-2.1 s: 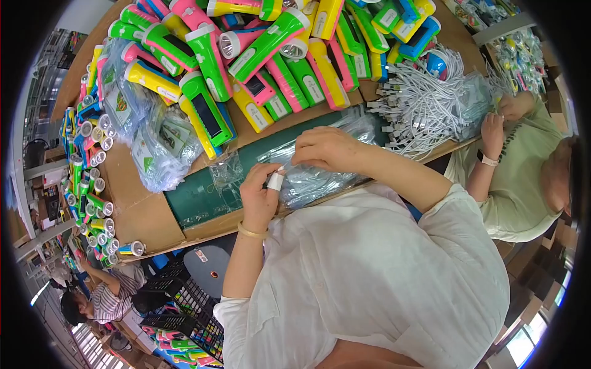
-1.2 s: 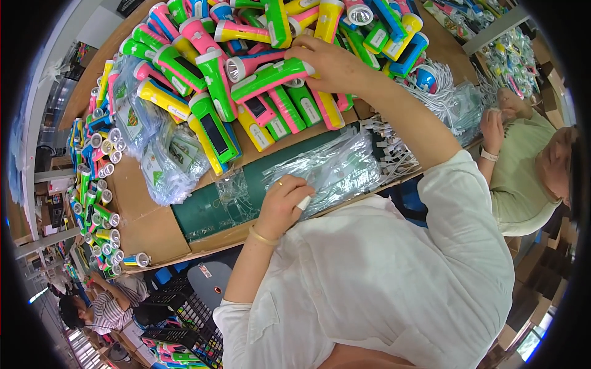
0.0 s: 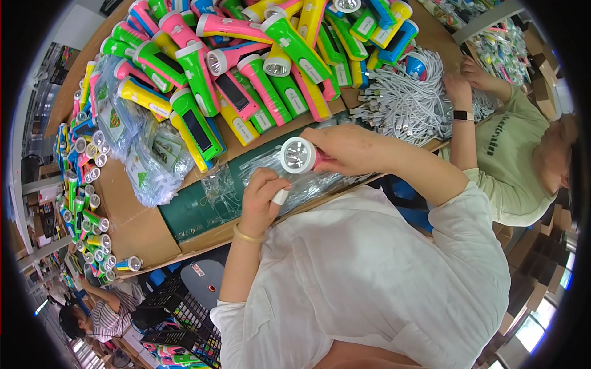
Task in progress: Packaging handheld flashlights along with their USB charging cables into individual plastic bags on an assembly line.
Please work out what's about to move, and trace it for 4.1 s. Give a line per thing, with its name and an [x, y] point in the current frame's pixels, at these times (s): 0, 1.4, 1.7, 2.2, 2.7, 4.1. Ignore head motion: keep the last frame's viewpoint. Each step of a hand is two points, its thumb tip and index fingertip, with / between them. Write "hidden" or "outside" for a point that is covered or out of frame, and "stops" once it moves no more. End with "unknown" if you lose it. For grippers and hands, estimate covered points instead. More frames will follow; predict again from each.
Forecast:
green and pink flashlight: [309, 157] [311, 175] [306, 175] [296, 182] [284, 195] hidden
white USB cable: hidden [316, 154] [308, 160] [278, 170] hidden hidden
clear plastic bag: [309, 183] [314, 173] [308, 173] [297, 180] [283, 194] hidden
left hand: [286, 191]/[287, 184] [278, 187]/[274, 181] [277, 188]/[274, 182] [269, 192]/[261, 186] [265, 193]/[262, 187] [283, 168]/[283, 161]
right hand: [317, 169]/[306, 146] [358, 142]/[370, 146] [340, 166]/[354, 167] [298, 173]/[300, 167] [272, 194]/[274, 183] outside

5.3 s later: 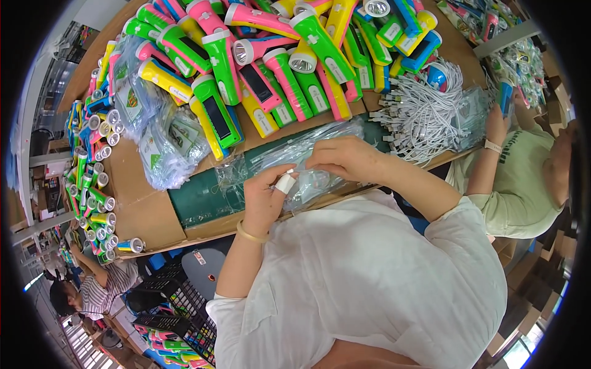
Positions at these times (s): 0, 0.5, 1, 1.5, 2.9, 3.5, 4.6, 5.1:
green and yellow flashlight: [323, 46] [319, 47] [331, 61] [303, 161] [302, 158] [316, 186] [329, 168] [321, 173]
white USB cable: hidden hidden hidden hidden hidden hidden [404, 94] [322, 158]
clear plastic bag: [312, 175] [316, 171] [321, 170] [314, 181] [304, 192] [319, 185] [327, 171] [321, 175]
left hand: [295, 180]/[293, 169] [303, 209]/[318, 203] [309, 202]/[312, 196] [309, 196]/[311, 190] [293, 211]/[290, 206] [300, 198]/[297, 191] [295, 185]/[292, 178] [287, 183]/[281, 177]
right hand: [319, 171]/[309, 167] [333, 93]/[336, 64] [324, 88]/[326, 54] [310, 183]/[306, 145] [311, 172]/[298, 161] [341, 175]/[337, 170] [450, 105]/[445, 107] [357, 166]/[368, 162]

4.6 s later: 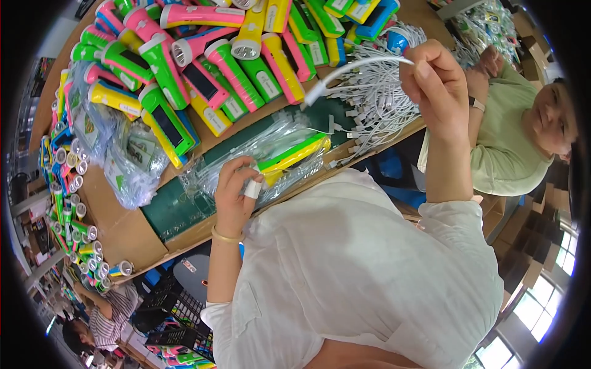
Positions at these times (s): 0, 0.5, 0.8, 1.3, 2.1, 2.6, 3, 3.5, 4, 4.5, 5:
green and yellow flashlight: [291, 156] [284, 162] [271, 167] [285, 159] hidden hidden hidden hidden hidden hidden hidden
pink and blue flashlight: [397, 42] [397, 42] [397, 42] [397, 42] [397, 42] [397, 42] [397, 42] [397, 42] [397, 42] [397, 42] [379, 56]
white USB cable: [356, 64] [280, 147] [262, 164] hidden hidden hidden hidden hidden hidden hidden hidden
clear plastic bag: [291, 159] [284, 164] [271, 173] [282, 163] hidden hidden hidden hidden hidden hidden hidden
clear plastic bag: hidden hidden hidden hidden [285, 161] [285, 161] [285, 161] [276, 175] [269, 182] [278, 170] [282, 163]
left hand: [259, 179]/[253, 173] [251, 179]/[243, 174] [249, 184]/[245, 179] [231, 183]/[228, 180] [245, 169]/[242, 164] [253, 170]/[250, 165] [253, 170]/[252, 164] [245, 182]/[243, 176] [237, 191]/[233, 183] [242, 197]/[244, 191] [267, 193]/[268, 188]
right hand: [412, 69]/[408, 71] [320, 149]/[330, 143] [269, 178]/[270, 164] [309, 139]/[309, 131] [387, 36]/[390, 29] [343, 77]/[350, 71] [326, 87]/[329, 75] [279, 160]/[275, 157] [256, 179]/[248, 176] [352, 66]/[356, 51] [360, 63]/[390, 51]

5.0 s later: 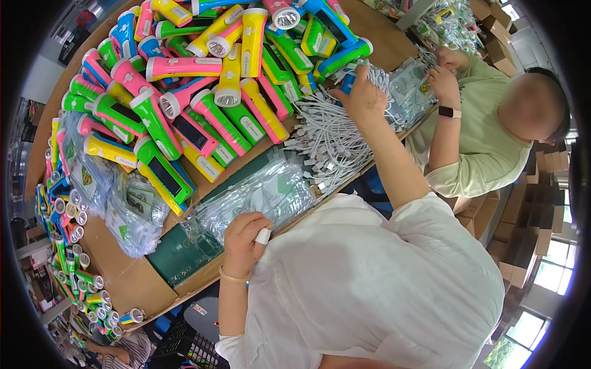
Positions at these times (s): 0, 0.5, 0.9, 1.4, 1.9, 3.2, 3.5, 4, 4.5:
pink and blue flashlight: [348, 83] [333, 75] [316, 94] [300, 114] [244, 178] [269, 204] [267, 207] [268, 205] [251, 224]
blue and green flashlight: [344, 58] [344, 58] [335, 47] [336, 40] stops
white USB cable: hidden hidden hidden hidden hidden [295, 117] [261, 191] [269, 192] [240, 205]
clear plastic bag: [275, 198] [274, 197] [277, 198] [276, 203] [280, 211] [275, 202] [275, 204] [278, 201] [261, 216]
left hand: [266, 229]/[266, 224] [263, 229]/[265, 224] [260, 231]/[263, 223] [264, 236]/[264, 231] [266, 237]/[265, 231] [246, 224]/[240, 220] [247, 223]/[242, 220] [247, 222]/[242, 217] [239, 228]/[235, 222]
right hand: [333, 92]/[358, 74] [327, 80]/[351, 61] [339, 46]/[352, 27] [322, 108]/[300, 94] [251, 200]/[241, 167] [342, 124]/[351, 129] [297, 191]/[314, 184] [306, 206]/[314, 200] [252, 218]/[242, 206]

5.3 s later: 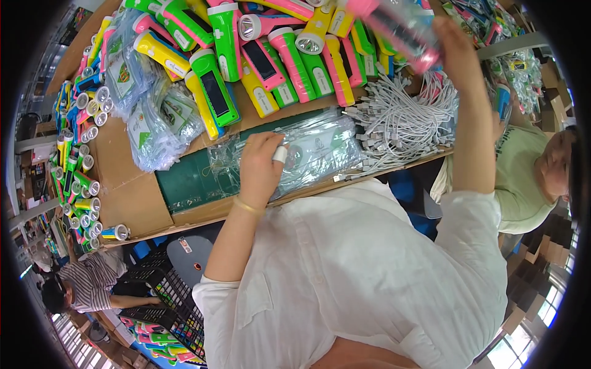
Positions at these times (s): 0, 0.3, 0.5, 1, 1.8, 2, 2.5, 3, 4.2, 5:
pink and yellow flashlight: [337, 71] [337, 71] [337, 71] [337, 71] [337, 71] [337, 71] [337, 71] [337, 71] [326, 111] [317, 168]
clear plastic bag: [316, 148] [316, 148] [316, 148] [315, 160] [306, 166] [307, 166] [314, 156] [306, 170] [324, 172] [325, 162]
left hand: [279, 150]/[280, 139] [291, 150]/[292, 139] [293, 151]/[293, 142] [290, 150]/[295, 137] [275, 162]/[271, 157] [273, 168]/[269, 160] [263, 180]/[281, 162] [268, 175]/[279, 153] [296, 186]/[303, 180] [299, 177]/[298, 171]
right hand: [442, 29]/[440, 28] [461, 3]/outside [336, 109]/[330, 93] [312, 142]/[310, 137] [302, 154]/[289, 151] [303, 155]/[289, 154] [335, 141]/[334, 135] [314, 166]/[305, 164] [328, 140]/[308, 107] [335, 165]/[324, 153]

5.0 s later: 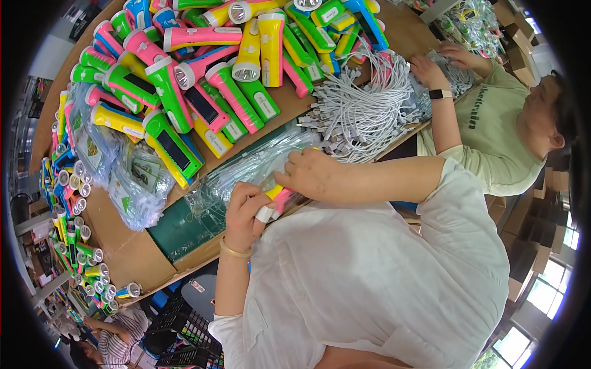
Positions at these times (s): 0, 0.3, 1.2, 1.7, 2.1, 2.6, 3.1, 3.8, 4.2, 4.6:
pink and yellow flashlight: [282, 192] [286, 180] [284, 180] [267, 195] [272, 198] [283, 103] hidden hidden hidden hidden
white USB cable: hidden [356, 94] [283, 168] [261, 189] hidden hidden hidden hidden hidden hidden
clear plastic bag: [286, 184] [288, 180] [285, 181] [271, 194] [272, 197] [278, 97] hidden hidden hidden hidden
clear plastic bag: hidden hidden hidden hidden hidden [278, 175] [278, 175] [261, 181] [263, 196] [275, 185]
left hand: [271, 204]/[266, 200] [259, 201]/[252, 197] [256, 200]/[249, 196] [242, 206]/[238, 201] [240, 209]/[237, 206] [244, 187]/[240, 177] [262, 173]/[262, 165] [238, 197]/[237, 190] [243, 204]/[240, 197] [256, 210]/[259, 200]
right hand: [303, 180]/[288, 172] [356, 110]/[359, 105] [318, 149]/[326, 145] [278, 190]/[277, 177] [270, 191]/[266, 181] [325, 72]/[323, 72] [305, 73]/[295, 59] [275, 164]/[268, 160] [262, 188]/[255, 188] [245, 147]/[237, 133]

